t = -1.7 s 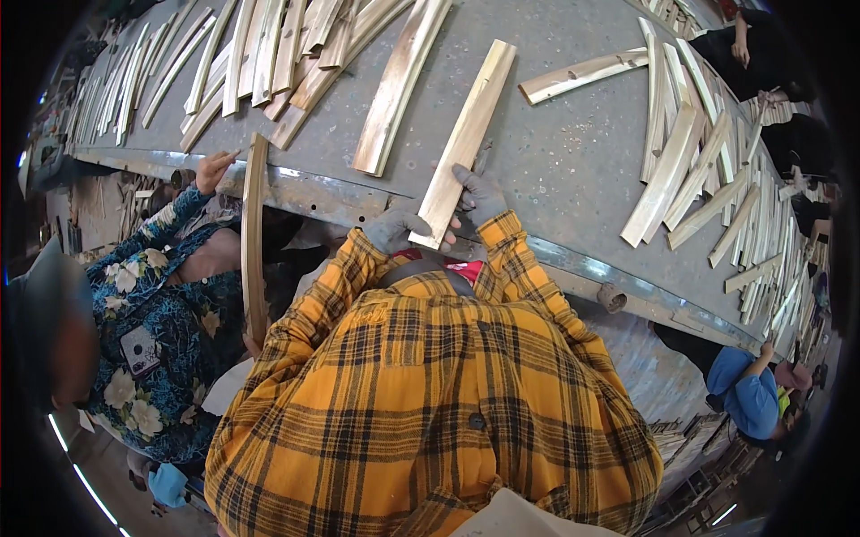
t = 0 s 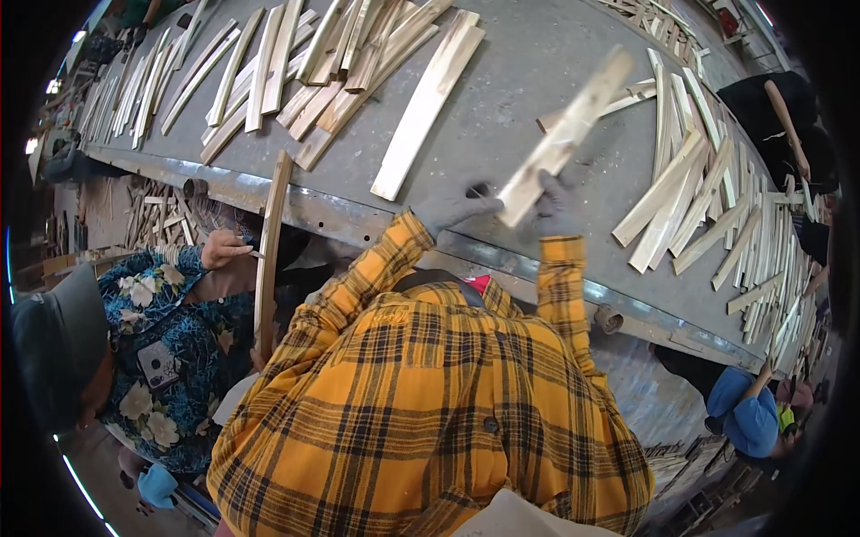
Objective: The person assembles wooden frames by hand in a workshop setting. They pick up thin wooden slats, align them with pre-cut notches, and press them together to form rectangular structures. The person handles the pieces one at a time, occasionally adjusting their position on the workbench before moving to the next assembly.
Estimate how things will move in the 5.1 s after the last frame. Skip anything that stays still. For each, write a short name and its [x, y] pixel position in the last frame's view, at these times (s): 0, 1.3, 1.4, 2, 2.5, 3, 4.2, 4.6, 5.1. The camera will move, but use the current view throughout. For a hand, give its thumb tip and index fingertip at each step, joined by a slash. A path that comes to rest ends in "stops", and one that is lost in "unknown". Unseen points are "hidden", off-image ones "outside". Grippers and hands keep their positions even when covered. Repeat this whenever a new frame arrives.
wooden slat: [564, 137] [630, 199] [630, 199] [630, 199] [630, 199] hidden hidden hidden hidden
pale wooden slat: [422, 107] [664, 153] [663, 152] [653, 194] [653, 194] [653, 194] [653, 194] [653, 194] hidden
pale wooden slat: [449, 83] [451, 85] [451, 83] [460, 153] [489, 158] [618, 163] [623, 177] stops
brownish wooden slat: [270, 248] [270, 248] [270, 248] [270, 248] [270, 248] [441, 107] [450, 161] [509, 164] [647, 194]
thin putty knife: hidden hidden hidden [502, 171] [499, 178] hidden [482, 155] [548, 159] [567, 173]
left hand: [487, 203]/[475, 180] [424, 165]/[413, 143] [428, 169]/[420, 149] [423, 201]/[442, 220] [446, 203]/[464, 223] [415, 187]/[400, 158] [413, 212]/[433, 227] [461, 192]/[472, 214] [406, 131]/[375, 109]
right hand: [545, 173]/[557, 157] [632, 180]/[656, 185] [638, 183]/[663, 190] [480, 172]/[473, 163] [466, 186]/[478, 162] [602, 195]/[619, 187] [451, 162]/[459, 149] [517, 155]/[526, 144] [651, 191]/[669, 199]

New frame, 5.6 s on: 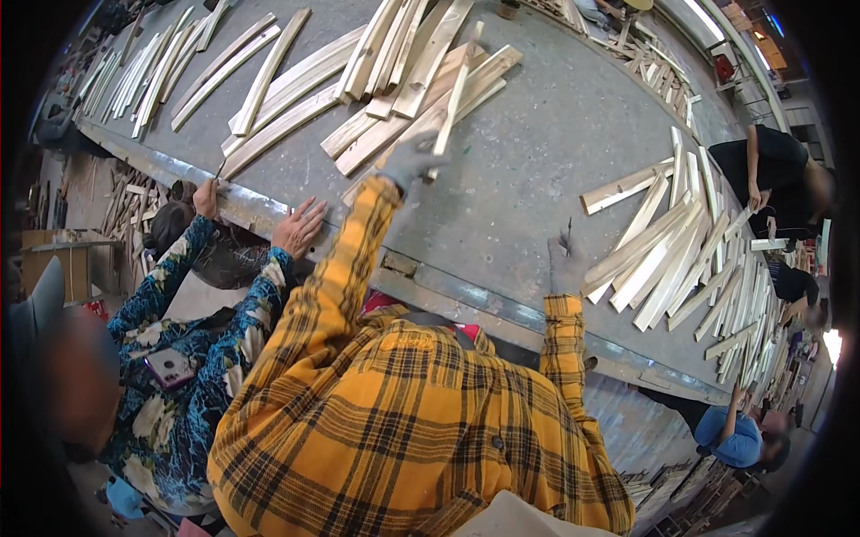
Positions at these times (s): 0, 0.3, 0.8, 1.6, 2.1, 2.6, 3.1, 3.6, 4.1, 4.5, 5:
knotted wooden slat: [454, 103] [471, 180] [449, 199] [496, 192] [634, 225] [623, 213] [623, 213] [623, 213] [623, 213] hidden hidden
knotted wooden slat with chalk mark: [453, 102] [453, 102] [453, 102] [453, 102] [463, 116] [458, 200] [461, 209] [454, 217] [407, 235] [407, 250] [430, 259]
thin putty knife: [568, 236] [530, 215] hidden hidden hidden [518, 202] [514, 199] [495, 197] [489, 195] [482, 179] [444, 171]
left hand: [444, 163]/[435, 139] [434, 269]/[435, 235] [406, 259]/[424, 271] [462, 248]/[452, 235] [426, 176]/[411, 145] [387, 286]/[372, 243] [385, 293]/[372, 249] [386, 290]/[373, 247] [390, 276]/[399, 275] [413, 294]/[415, 260] [427, 290]/[429, 271]
right hand: [551, 239]/[562, 232] [506, 220]/[505, 216] [454, 224]/[445, 219] [493, 229]/[490, 221] [620, 244]/[630, 242] [512, 206]/[513, 184] [517, 206]/[512, 183] [500, 203]/[492, 191] [497, 213]/[492, 200] [485, 187]/[479, 176] [445, 176]/[435, 173]

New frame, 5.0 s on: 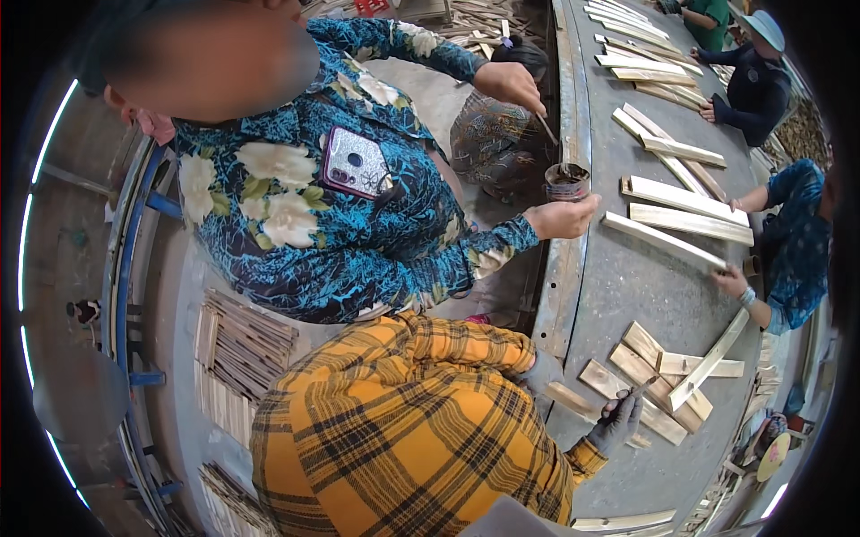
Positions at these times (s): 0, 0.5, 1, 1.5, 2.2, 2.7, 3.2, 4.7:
knotted wooden slat with chalk mark: [591, 411] [585, 411] [624, 395] [653, 340] [621, 454] [626, 499] [655, 502] [630, 514]
two-tone wooden slat: [634, 401] [634, 401] [634, 401] [634, 401] [634, 401] [634, 401] [671, 298] [628, 340]
thin putty knife: [637, 392] [630, 386] [624, 380] [617, 374] [579, 464] [606, 516] hidden [583, 369]
left hand: [532, 391]/[544, 386] [537, 405]/[552, 397] [552, 386]/[580, 376] [560, 377]/[576, 358] [588, 360]/[595, 349] [580, 350]/[592, 327] [609, 274]/[617, 252] [596, 315]/[587, 333]
right hand: [634, 394]/[633, 384] [633, 411]/[632, 403] [631, 428]/[635, 419] [599, 362]/[608, 353] [571, 453]/[583, 436] [607, 499]/[604, 501] [621, 482]/[623, 485] [573, 387]/[586, 367]

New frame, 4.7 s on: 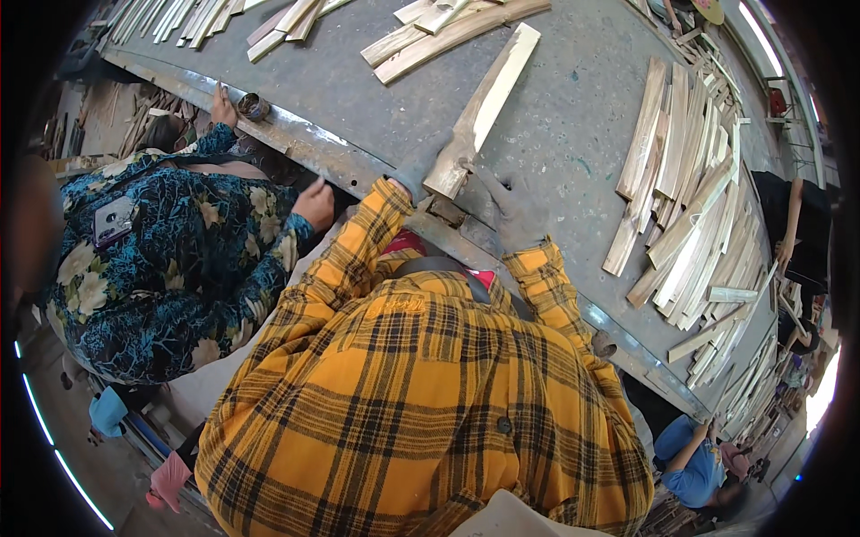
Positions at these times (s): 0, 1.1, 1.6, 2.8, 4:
two-tone wooden slat: [482, 110] [488, 111] [489, 110] [491, 116] [486, 135]
thin putty knife: [481, 176] [496, 189] [497, 175] [479, 194] hidden
left hand: [442, 130]/[459, 147] [463, 138]/[465, 140] [457, 131]/[463, 137] [461, 146]/[465, 146] [431, 175]/[435, 180]
right hand: [496, 197]/[479, 172] [510, 206]/[496, 185] [501, 192]/[497, 168] [502, 213]/[484, 188] [508, 134]/[505, 140]

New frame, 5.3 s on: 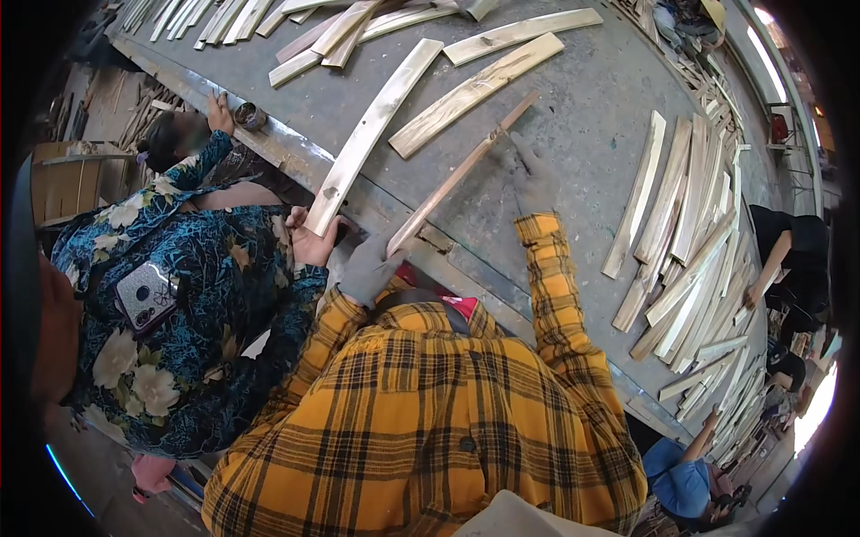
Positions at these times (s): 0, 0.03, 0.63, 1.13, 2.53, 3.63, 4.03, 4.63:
reddish-brown wooden slat: [458, 175] [459, 175] [490, 174] [662, 238] hidden hidden hidden hidden
yellowish wooden slat: [473, 91] [473, 91] [473, 91] [494, 87] [651, 274] stops
pale knotted wooden slat: [521, 32] [521, 32] [521, 32] [521, 32] [576, 151] [535, 199] [538, 195] [646, 231]
pale knotted wooden slat: [368, 132] [368, 132] [368, 132] [368, 132] [368, 132] [368, 132] [368, 132] [507, 141]
thin putty knife: [515, 150] [512, 151] hidden hidden hidden [566, 223] [517, 203] hidden
left hand: [406, 251]/[404, 226] [407, 250]/[401, 218] [435, 257]/[437, 239] [436, 141]/[428, 111] [514, 169]/[507, 135] [457, 189]/[478, 198] [464, 192]/[480, 207] [421, 175]/[416, 146]
right hand: [518, 160]/[517, 142] [516, 158]/[514, 139] [518, 160]/[517, 154] [694, 240]/[696, 239] [602, 229]/[611, 214] [555, 235]/[557, 224] [513, 220]/[525, 203] [635, 242]/[627, 238]

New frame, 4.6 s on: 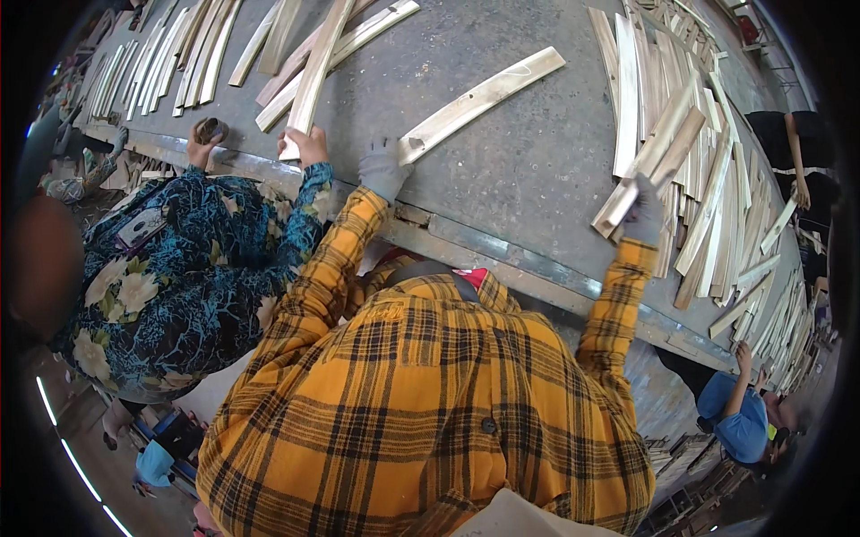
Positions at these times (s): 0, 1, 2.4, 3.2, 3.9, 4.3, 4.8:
pale knotted wooden slat: [648, 156] [662, 145] stops
pale knotted wooden slat: [480, 102] [520, 114] [561, 139] [628, 116] stops
pale wooden slat: [337, 54] [337, 54] [337, 54] [461, 55] [473, 97] [479, 83] [523, 86]
thin putty knife: hidden [495, 166] hidden hidden hidden [525, 194] [552, 208]
left hand: [409, 163]/[396, 136] [474, 187]/[458, 142] [361, 112]/[345, 105] [455, 137]/[427, 116] [505, 160]/[504, 153] [484, 130]/[486, 129] [478, 119]/[471, 112]
right hand: [641, 175]/[632, 173] [511, 192]/[496, 168] [573, 171]/[570, 179] [533, 146]/[528, 145] [506, 190]/[494, 195] [494, 210]/[502, 188] [520, 218]/[527, 198]

